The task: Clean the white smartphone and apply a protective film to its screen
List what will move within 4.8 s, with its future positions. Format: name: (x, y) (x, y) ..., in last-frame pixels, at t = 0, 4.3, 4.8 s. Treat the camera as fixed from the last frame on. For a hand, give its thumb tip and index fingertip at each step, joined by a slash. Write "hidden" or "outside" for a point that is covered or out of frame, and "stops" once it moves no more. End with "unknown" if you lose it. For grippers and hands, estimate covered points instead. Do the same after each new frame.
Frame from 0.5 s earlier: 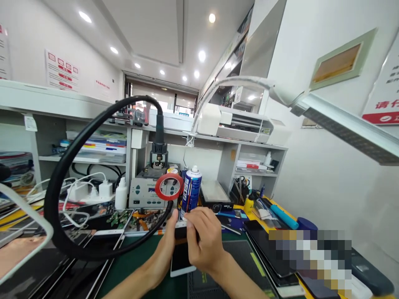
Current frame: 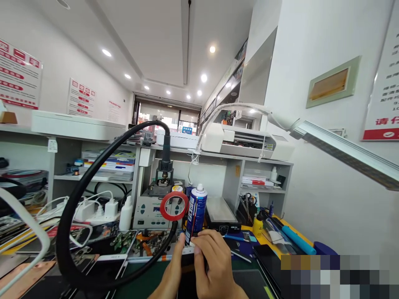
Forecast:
left hand: (183, 239)/(190, 237) (182, 231)/(196, 228) (183, 233)/(199, 228)

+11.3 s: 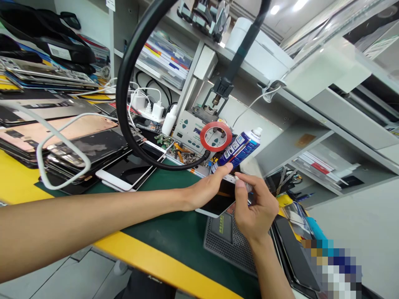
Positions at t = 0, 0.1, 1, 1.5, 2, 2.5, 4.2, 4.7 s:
small white cleaning wipe: (236, 178) (236, 178) (235, 178) (235, 178) (241, 181) (238, 181) (240, 184) (244, 185)
left hand: (233, 161)/(246, 176) (233, 162)/(246, 179) (233, 162)/(244, 178) (234, 162)/(245, 181) (234, 164)/(244, 184) (235, 165)/(245, 186) stops
right hand: (238, 184)/(235, 177) (238, 184)/(235, 177) (237, 183)/(234, 176) (237, 184)/(234, 176) (243, 184)/(238, 179) (240, 187)/(236, 182) (243, 188)/(239, 183) (248, 187)/(242, 184)

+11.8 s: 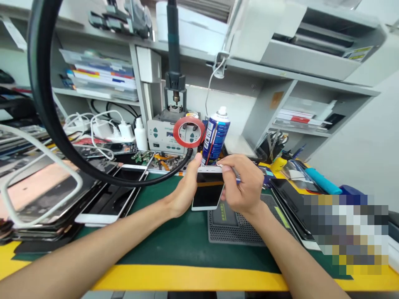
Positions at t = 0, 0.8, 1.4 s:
white smartphone: (208, 189) (204, 185) (194, 176)
small white cleaning wipe: (221, 165) (219, 155) (208, 165)
left hand: (203, 155)/(222, 161) (198, 152)/(222, 170) (188, 143)/(206, 156)
right hand: (226, 169)/(217, 169) (220, 154)/(221, 160) (209, 166)/(209, 171)

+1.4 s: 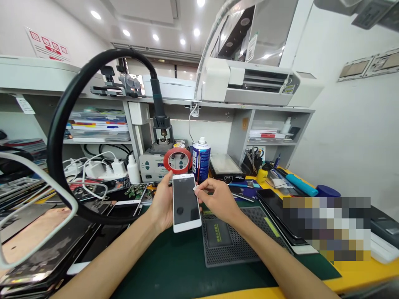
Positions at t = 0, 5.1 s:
white smartphone: (186, 202) (195, 226)
small white cleaning wipe: (196, 189) (188, 203)
left hand: (177, 172)/(194, 181) (192, 191)/(201, 202)
right hand: (197, 190)/(198, 195) (193, 204)/(194, 206)

